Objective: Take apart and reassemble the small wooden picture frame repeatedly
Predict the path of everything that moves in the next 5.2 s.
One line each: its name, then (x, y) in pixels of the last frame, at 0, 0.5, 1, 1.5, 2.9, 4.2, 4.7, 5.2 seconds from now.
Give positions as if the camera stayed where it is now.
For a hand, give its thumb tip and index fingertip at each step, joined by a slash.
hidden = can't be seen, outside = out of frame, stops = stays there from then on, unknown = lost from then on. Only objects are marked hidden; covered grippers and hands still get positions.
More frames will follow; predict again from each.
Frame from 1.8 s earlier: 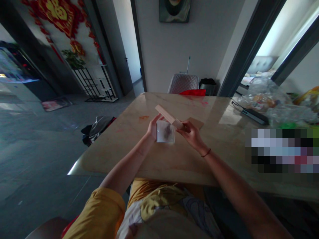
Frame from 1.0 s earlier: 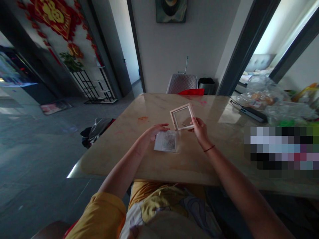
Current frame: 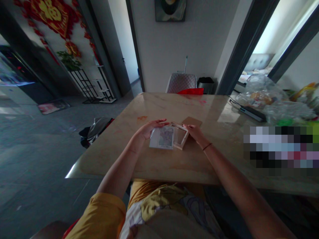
small photo print: (162, 137) (162, 136) (162, 136) (162, 133) (165, 124) (178, 123) (177, 122) (203, 118)
left hand: (165, 125)/(166, 120) (164, 124)/(166, 119) (164, 123)/(165, 119) (163, 121)/(161, 117) (162, 120)/(156, 111) (169, 122)/(169, 121) (173, 124)/(174, 123) (170, 139)/(169, 132)
right hand: (184, 125)/(185, 132) (184, 129)/(184, 130) (186, 126)/(186, 124) (173, 130)/(173, 131) (180, 126)/(178, 122) (182, 122)/(180, 121) (183, 122)/(181, 121) (213, 116)/(210, 119)

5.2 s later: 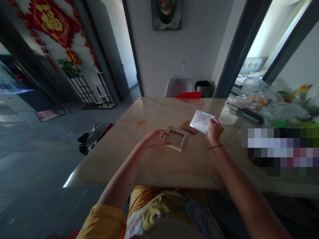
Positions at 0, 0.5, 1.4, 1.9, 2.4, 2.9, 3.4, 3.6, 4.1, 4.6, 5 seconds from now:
small wooden picture frame: (176, 139) (181, 140) (186, 143) (186, 143) (186, 143) (185, 144) (185, 144) (185, 143) (185, 142) (182, 137) (182, 137)
small photo print: (202, 121) (196, 128) (187, 140) (186, 141) (186, 142) (185, 142) (185, 142) (186, 142) (185, 141) (181, 136) (182, 136)
left hand: (170, 143)/(169, 136) (172, 147)/(170, 143) (177, 149)/(178, 138) (178, 149)/(179, 138) (178, 149)/(179, 138) (178, 149)/(179, 138) (178, 150)/(178, 139) (180, 153)/(180, 138) (181, 150)/(181, 137) (177, 146)/(176, 134) (177, 147)/(177, 134)

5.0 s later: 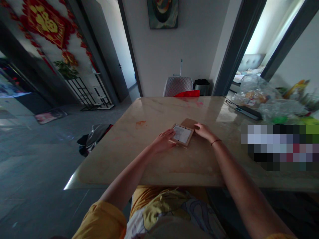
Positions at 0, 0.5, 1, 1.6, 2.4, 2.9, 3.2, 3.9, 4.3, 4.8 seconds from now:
brown backing board with stand: (189, 123) (188, 125) (189, 117) (184, 128) (189, 127) (184, 120) (179, 127) (178, 124) (179, 126) (176, 126)
right hand: (194, 130)/(192, 126) (194, 125)/(193, 124) (201, 116)/(198, 118) (193, 122)/(190, 122) (198, 121)/(196, 117) (193, 124)/(194, 120) (188, 131)/(188, 121) (183, 125)/(185, 120) (187, 124)/(188, 126) (186, 124)/(186, 124)

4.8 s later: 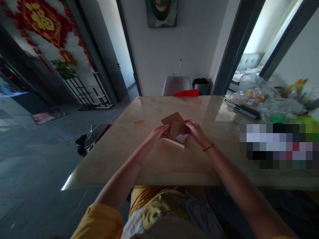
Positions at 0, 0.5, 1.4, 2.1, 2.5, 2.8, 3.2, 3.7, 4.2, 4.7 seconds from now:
brown backing board with stand: (174, 125) (177, 131) (177, 133) stops
left hand: (170, 125)/(171, 129) (173, 130)/(174, 131) (165, 133)/(167, 132) (171, 139)/(170, 132) stops
right hand: (184, 123)/(185, 124) (183, 123)/(183, 119) (184, 128)/(185, 127) (182, 130)/(184, 129) (182, 130)/(184, 128) (182, 131)/(183, 128) (182, 130)/(184, 129) (182, 130)/(184, 129) (183, 130)/(183, 130) (185, 129)/(183, 130)

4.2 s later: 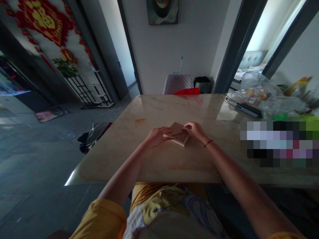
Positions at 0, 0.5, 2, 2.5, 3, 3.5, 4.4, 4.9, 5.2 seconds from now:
small wooden picture frame: (177, 134) (177, 134) (179, 134) (180, 129) (178, 130) (177, 122) (175, 130) stops
left hand: (172, 138)/(172, 131) (172, 138)/(171, 131) (176, 142)/(180, 135) (174, 137)/(178, 130) (176, 141)/(177, 127) (173, 133)/(172, 121) (177, 140)/(177, 130) (178, 141)/(178, 132) (166, 129)/(166, 115)
right hand: (183, 128)/(184, 129) (186, 128)/(183, 128) (187, 125)/(190, 133) (187, 121)/(187, 126) (185, 120)/(186, 125) (187, 118)/(185, 116) (184, 125)/(184, 127) (185, 126)/(186, 121) (187, 126)/(188, 112)

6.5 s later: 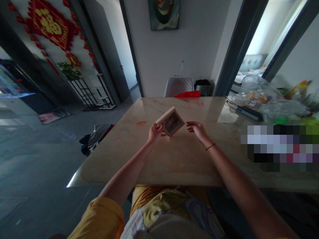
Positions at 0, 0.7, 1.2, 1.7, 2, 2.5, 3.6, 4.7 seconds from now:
small wooden picture frame: (170, 121) (167, 124) (171, 126) (174, 132) stops
brown backing board with stand: hidden hidden (169, 124) (174, 129) stops
left hand: (165, 125)/(163, 125) (163, 126)/(161, 127) (171, 132)/(169, 126) (178, 141)/(180, 135) (179, 140)/(183, 134) (176, 134)/(178, 127) (153, 119)/(155, 133) (173, 140)/(167, 127)
right hand: (191, 127)/(186, 124) (190, 128)/(185, 126) (189, 128)/(185, 126) (186, 128)/(184, 127) (182, 130)/(181, 127) (185, 128)/(186, 120) (195, 118)/(196, 131) (180, 131)/(180, 135)

